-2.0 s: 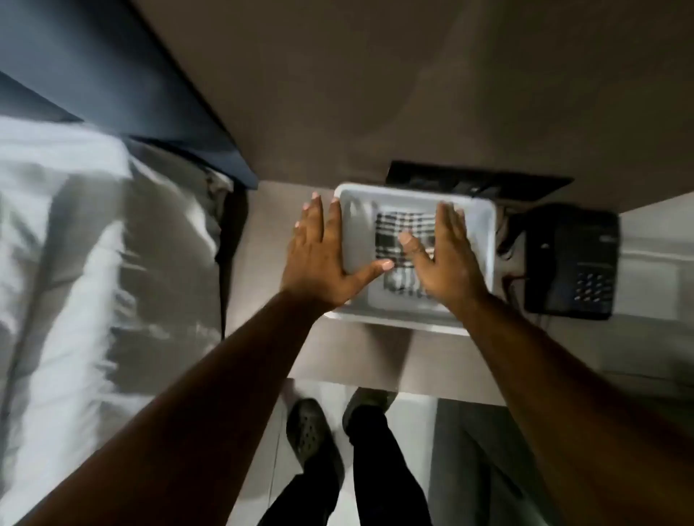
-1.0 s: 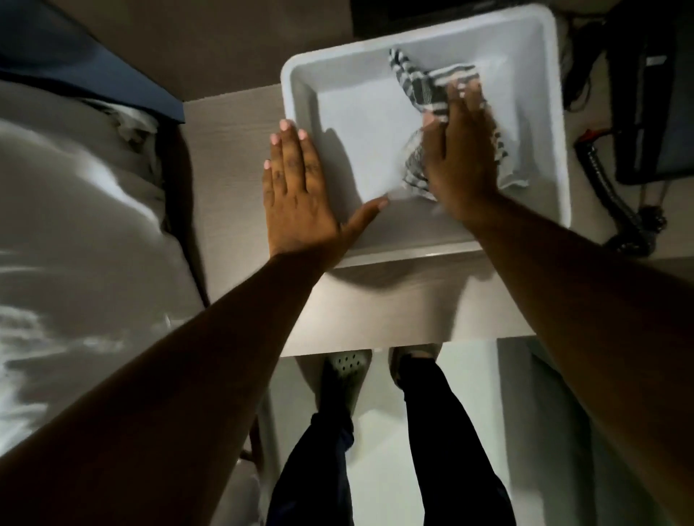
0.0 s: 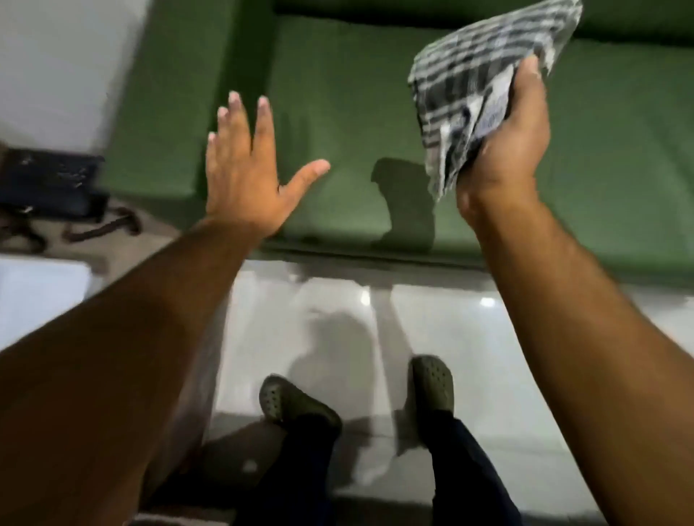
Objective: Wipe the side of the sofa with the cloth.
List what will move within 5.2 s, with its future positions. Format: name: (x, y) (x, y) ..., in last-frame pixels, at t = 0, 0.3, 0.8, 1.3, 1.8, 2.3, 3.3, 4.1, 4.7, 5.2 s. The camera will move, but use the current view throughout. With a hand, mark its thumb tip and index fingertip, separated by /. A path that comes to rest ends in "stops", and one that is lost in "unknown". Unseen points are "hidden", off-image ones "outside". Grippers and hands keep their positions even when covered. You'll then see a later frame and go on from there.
black and white checkered cloth: (477, 87) outside outside outside outside outside (692, 315) (597, 311) (553, 306) (550, 294)
left hand: (323, 159)/(256, 100) outside/(674, 116) outside outside outside outside outside (675, 283)/outside (585, 270)/(630, 241) (580, 261)/(612, 233)
right hand: (517, 62)/(485, 68) outside outside (679, 304)/(657, 298) outside (686, 295)/(686, 301) (638, 290)/(648, 295) (541, 275)/(548, 285) (505, 274)/(515, 284) (535, 276)/(541, 281)

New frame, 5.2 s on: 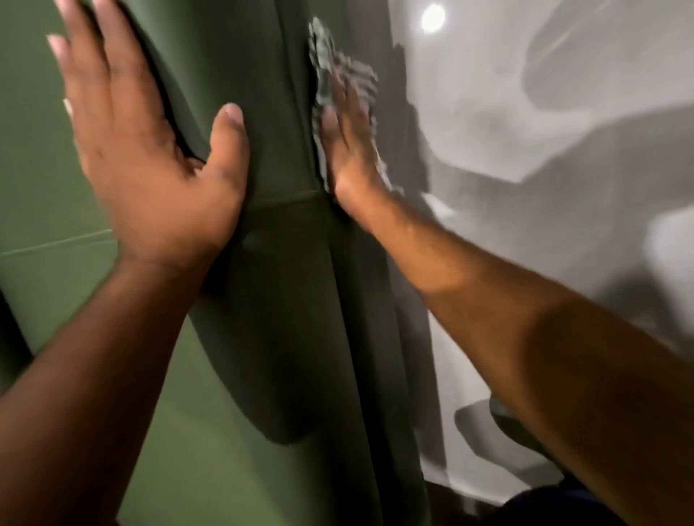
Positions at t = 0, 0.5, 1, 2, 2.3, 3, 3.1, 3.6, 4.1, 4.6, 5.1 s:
black and white checkered cloth: (342, 98) (359, 154) (369, 183) (332, 18) outside outside outside outside outside (332, 52) (360, 200)
left hand: (214, 95)/(123, 31) (233, 156)/(142, 89) (248, 171)/(116, 78) outside outside outside outside outside outside outside (198, 116)/(112, 56)
right hand: (326, 115)/(337, 84) (341, 165)/(353, 133) (358, 178)/(374, 161) (298, 20)/(325, 6) outside outside outside outside outside (303, 84)/(317, 43) (336, 222)/(355, 183)

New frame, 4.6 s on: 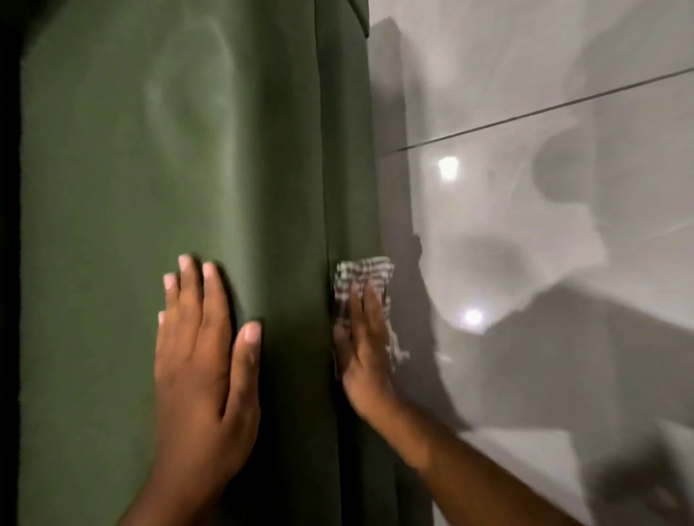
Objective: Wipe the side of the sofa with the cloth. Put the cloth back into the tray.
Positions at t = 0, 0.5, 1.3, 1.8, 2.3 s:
black and white checkered cloth: (364, 298) (373, 410) hidden hidden hidden
left hand: (251, 329)/(212, 262) (253, 395)/(200, 343) unknown
right hand: (338, 324)/(353, 285) (349, 430)/(371, 392) unknown

